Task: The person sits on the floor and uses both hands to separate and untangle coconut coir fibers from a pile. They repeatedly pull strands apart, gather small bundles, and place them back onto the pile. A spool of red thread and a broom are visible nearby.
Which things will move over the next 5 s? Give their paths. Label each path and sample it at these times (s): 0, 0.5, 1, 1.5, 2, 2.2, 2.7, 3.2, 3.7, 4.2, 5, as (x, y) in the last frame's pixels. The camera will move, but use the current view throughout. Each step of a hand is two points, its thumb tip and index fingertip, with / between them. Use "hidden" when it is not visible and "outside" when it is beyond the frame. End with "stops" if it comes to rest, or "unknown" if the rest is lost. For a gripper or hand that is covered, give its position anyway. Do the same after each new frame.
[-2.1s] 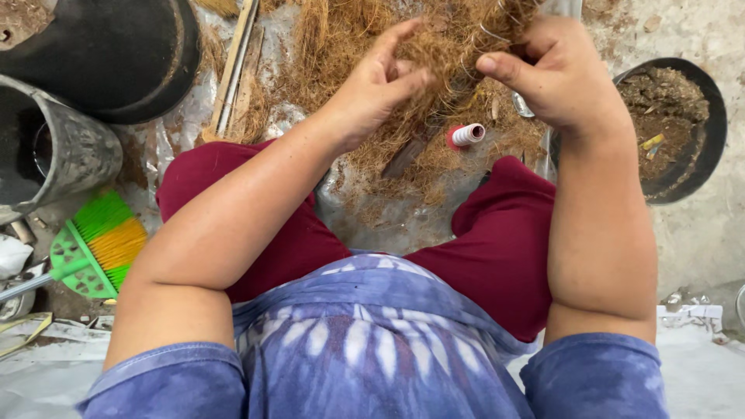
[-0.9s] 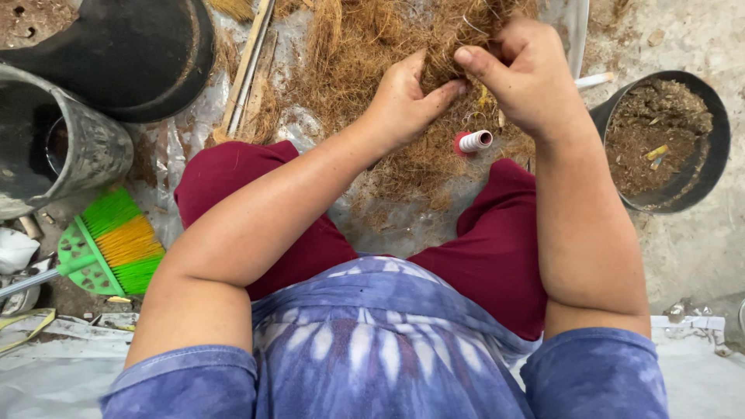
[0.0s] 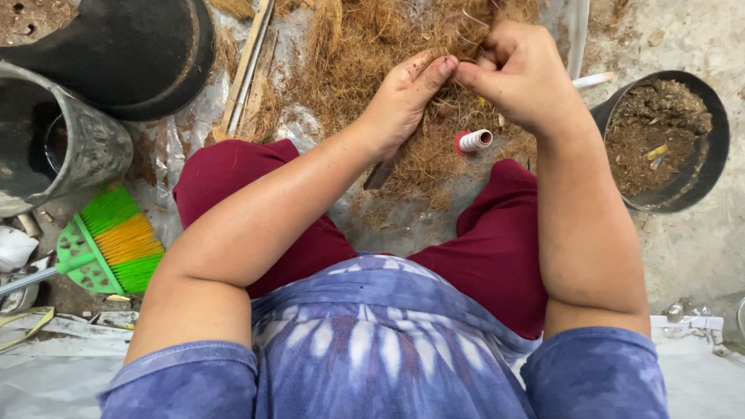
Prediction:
wooden stake wrapped in coir fiber: (452, 64) (449, 61) (451, 68) (452, 69) (447, 69) (445, 68) (436, 59) (432, 59) (453, 72) (457, 77) (435, 61)
strand of white thread: (475, 20) (469, 27) (484, 8) (488, 23) (482, 6) (483, 5) (485, 21) (448, 46) (469, 40) (464, 41) (456, 42)
left hand: (446, 65)/(462, 67) (442, 93)/(423, 14) (430, 98)/(453, 51) (441, 94)/(458, 68) (448, 117)/(454, 83) (445, 106)/(452, 81) (443, 79)/(446, 74) (435, 72)/(421, 83) (436, 91)/(445, 132) (440, 66)/(467, 100) (416, 48)/(418, 31)
right hand: (460, 74)/(488, 79) (439, 73)/(480, 83) (456, 66)/(490, 72) (463, 56)/(507, 69) (454, 62)/(491, 69) (454, 59)/(494, 65) (470, 47)/(487, 30) (458, 73)/(477, 80) (473, 84)/(500, 84) (471, 66)/(463, 44) (484, 47)/(493, 27)

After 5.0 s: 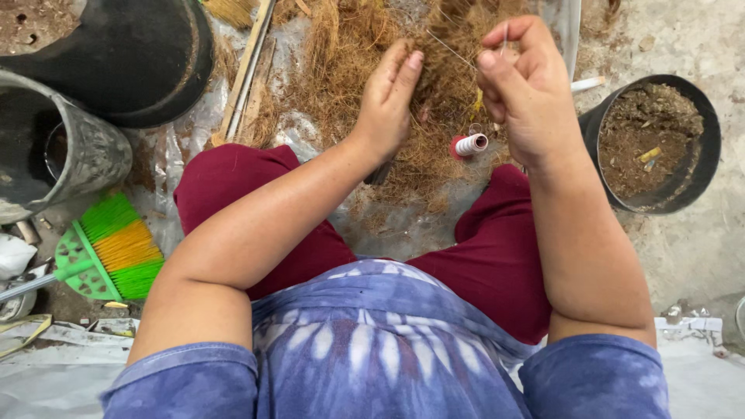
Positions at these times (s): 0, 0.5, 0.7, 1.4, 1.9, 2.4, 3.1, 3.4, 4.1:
wooden stake wrapped in coir fiber: (433, 70) (456, 92) (452, 86) (418, 67) (420, 67) (454, 83) (439, 87) (436, 81) (428, 75)
strand of white thread: (454, 51) (485, 46) (477, 47) (448, 50) (444, 64) (477, 46) (459, 54) (462, 59) (442, 64)
left hand: (415, 57)/(416, 40) (434, 77)/(460, 100) (430, 71)/(457, 76) (406, 58)/(419, 66) (419, 63)/(425, 69) (429, 80)/(449, 130) (442, 81)/(449, 62) (437, 87)/(437, 58) (430, 76)/(435, 59)
right hand: (482, 56)/(490, 37) (464, 106)/(451, 64) (463, 94)/(460, 65) (499, 56)/(503, 50) (461, 90)/(485, 109) (464, 99)/(450, 79) (459, 66)/(472, 57) (478, 70)/(489, 66) (463, 80)/(480, 97)

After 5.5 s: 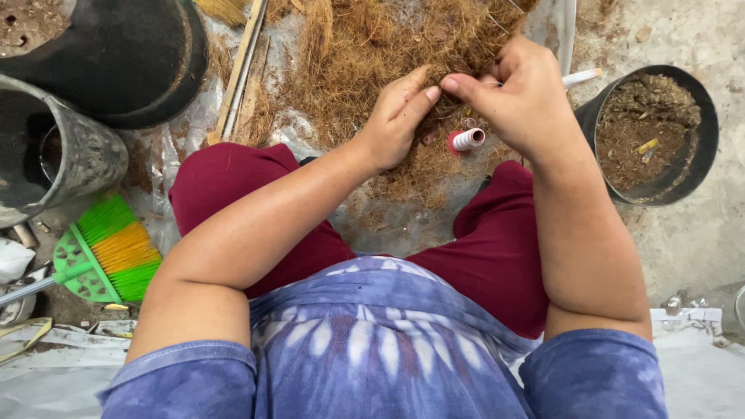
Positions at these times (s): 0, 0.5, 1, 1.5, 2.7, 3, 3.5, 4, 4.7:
wooden stake wrapped in coir fiber: (452, 68) (460, 72) (453, 71) (469, 68) (477, 72) (473, 73) (463, 75) (475, 64) (467, 70)
left hand: (436, 88)/(449, 81) (450, 97)/(431, 67) (432, 65)/(421, 64) (442, 105)/(422, 97) (444, 125)/(443, 107) (441, 124)/(430, 108) (444, 107)/(415, 82) (446, 124)/(456, 100) (451, 107)/(436, 32)
right hand: (454, 83)/(479, 80) (478, 62)/(530, 82) (471, 60)/(508, 78) (493, 51)/(526, 64) (492, 46)/(505, 15) (489, 49)/(502, 18) (467, 51)/(478, 36) (483, 37)/(500, 16) (466, 45)/(475, 22)

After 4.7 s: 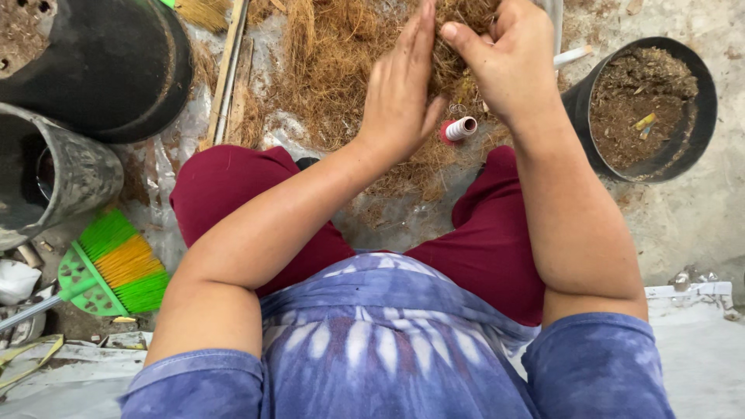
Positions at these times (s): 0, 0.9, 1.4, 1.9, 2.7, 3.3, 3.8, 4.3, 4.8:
wooden stake wrapped in coir fiber: (452, 56) (444, 71) (435, 64) (431, 64) (427, 61) (430, 68) (434, 77) (443, 94) (446, 82)
strand of white thread: hidden hidden hidden (457, 48) (446, 40) (442, 46) (440, 58) (498, 54) (491, 58)
left hand: (439, 95)/(417, 19) (451, 103)/(454, 82) (414, 63)/(445, 63) (415, 53)/(437, 67) (408, 50)/(430, 52) (408, 41)/(451, 70) (411, 43)/(441, 109) (429, 61)/(450, 73) (429, 90)/(419, 67)
right hand: (449, 30)/(456, 5) (449, 52)/(475, 53) (465, 60)/(471, 6) (483, 47)/(497, 26) (478, 53)/(487, 51) (455, 67)/(460, 49) (446, 83)/(431, 30) (454, 71)/(452, 24) (446, 60)/(456, 15)

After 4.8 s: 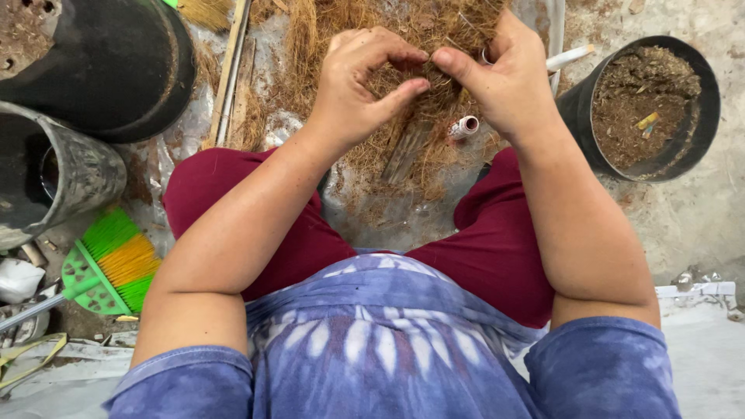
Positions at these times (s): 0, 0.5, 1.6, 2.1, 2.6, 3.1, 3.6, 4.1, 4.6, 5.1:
strand of white thread: (484, 55) (479, 59) (477, 67) (473, 70) (472, 72) (466, 66) (486, 55) (490, 52) (487, 61) (491, 62)
left hand: (423, 87)/(413, 64) (412, 85)/(401, 70) (412, 70)/(409, 46) (424, 69)/(411, 54) (417, 70)/(404, 61) (394, 46)/(387, 44) (406, 66)/(380, 50) (422, 97)/(402, 88) (407, 67)/(388, 63) (419, 92)/(414, 67)
right hand: (440, 57)/(450, 12) (440, 52)/(448, 21) (440, 62)/(443, 28) (419, 103)/(441, 27) (430, 94)/(437, 48) (419, 92)/(423, 36) (437, 68)/(443, 15) (442, 61)/(450, 7) (449, 60)/(450, 14) (452, 62)/(454, 19)

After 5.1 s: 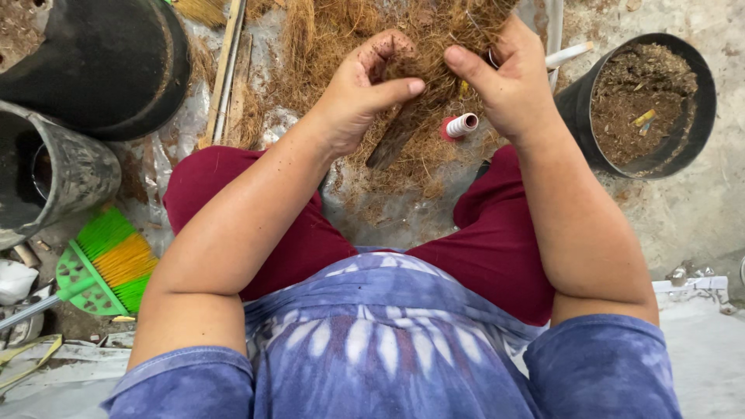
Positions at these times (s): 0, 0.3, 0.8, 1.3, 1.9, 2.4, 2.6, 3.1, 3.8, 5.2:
strand of white thread: (491, 56) (496, 57) (488, 65) (479, 66) (470, 52) (463, 41) (465, 34) (466, 43) (466, 55) (481, 63)
left hand: (419, 86)/(414, 60) (411, 57)/(414, 48) (420, 60)/(422, 39) (431, 82)/(443, 58) (411, 67)/(436, 78) (408, 58)/(442, 93) (378, 54)/(445, 74) (430, 138)/(457, 127) (408, 77)/(405, 79) (429, 110)/(430, 104)
right hand: (452, 55)/(454, 12) (456, 54)/(458, 13) (449, 62)/(449, 29) (437, 67)/(442, 35) (438, 77)/(472, 63) (428, 105)/(429, 69) (432, 100)/(434, 57) (462, 72)/outside (450, 81)/(455, 59) (437, 53)/(438, 32)

